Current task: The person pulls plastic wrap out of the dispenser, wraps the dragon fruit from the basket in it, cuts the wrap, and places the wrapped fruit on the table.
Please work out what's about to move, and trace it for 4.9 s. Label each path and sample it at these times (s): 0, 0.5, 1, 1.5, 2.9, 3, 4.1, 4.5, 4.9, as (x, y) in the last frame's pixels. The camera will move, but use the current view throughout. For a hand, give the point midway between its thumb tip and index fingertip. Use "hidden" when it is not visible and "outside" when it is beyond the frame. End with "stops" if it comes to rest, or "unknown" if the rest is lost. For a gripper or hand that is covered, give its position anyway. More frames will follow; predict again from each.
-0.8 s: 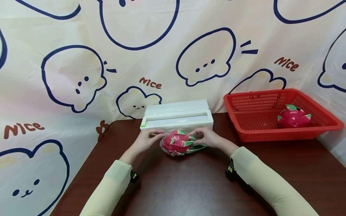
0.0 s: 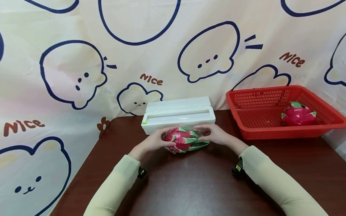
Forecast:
right hand: (193, 134) (193, 137) (193, 138) (192, 137) (202, 141) (202, 141) (190, 138) stops

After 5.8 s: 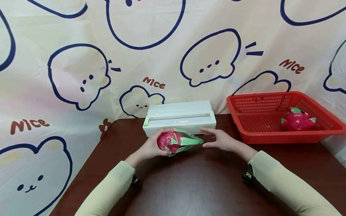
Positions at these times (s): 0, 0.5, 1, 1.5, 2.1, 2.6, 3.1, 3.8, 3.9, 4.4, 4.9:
plastic-wrapped dragon fruit: (175, 142) (153, 144) (132, 141) (118, 138) (116, 141) (118, 140) (120, 139) (114, 142) stops
left hand: (168, 141) (146, 145) (124, 143) (110, 141) (108, 143) (110, 142) (114, 136) (148, 122) (151, 121) stops
right hand: (197, 137) (191, 137) (183, 133) (176, 135) (170, 139) (168, 139) (177, 135) (197, 118) (198, 117) stops

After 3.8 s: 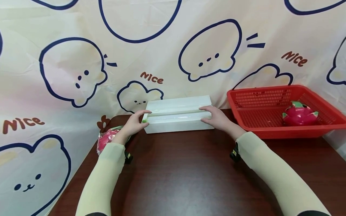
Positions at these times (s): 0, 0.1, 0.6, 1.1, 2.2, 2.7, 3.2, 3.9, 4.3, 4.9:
sheet of clear plastic wrap: hidden hidden (179, 114) (178, 113) (178, 113) (177, 110) (176, 107) (176, 103) (176, 101) (175, 98)
left hand: (146, 119) (149, 118) (151, 117) (150, 116) (149, 112) (147, 107) (144, 100) (140, 92) (138, 87) (135, 80)
right hand: (196, 114) (198, 113) (201, 112) (200, 113) (200, 108) (199, 102) (200, 94) (201, 85) (201, 80) (200, 72)

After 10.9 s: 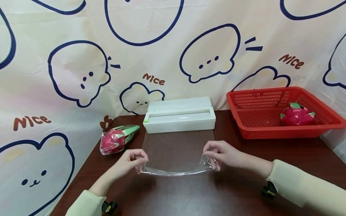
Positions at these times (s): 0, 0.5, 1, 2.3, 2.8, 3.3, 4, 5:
sheet of clear plastic wrap: (177, 150) (178, 155) (179, 156) (181, 155) stops
left hand: (143, 161) (144, 173) (144, 186) (144, 192) (145, 194) (142, 191) (145, 178) (151, 168)
right hand: (201, 157) (202, 173) (208, 184) (216, 191) (217, 191) (218, 190) (217, 182) (225, 151)

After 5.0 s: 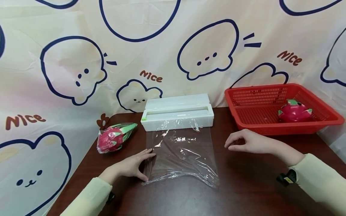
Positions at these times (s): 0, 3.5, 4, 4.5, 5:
unwrapped dragon fruit: (295, 112) (281, 111) (273, 110) (270, 110) (272, 108)
right hand: (223, 148) (278, 107) (273, 107) (270, 109) (271, 106)

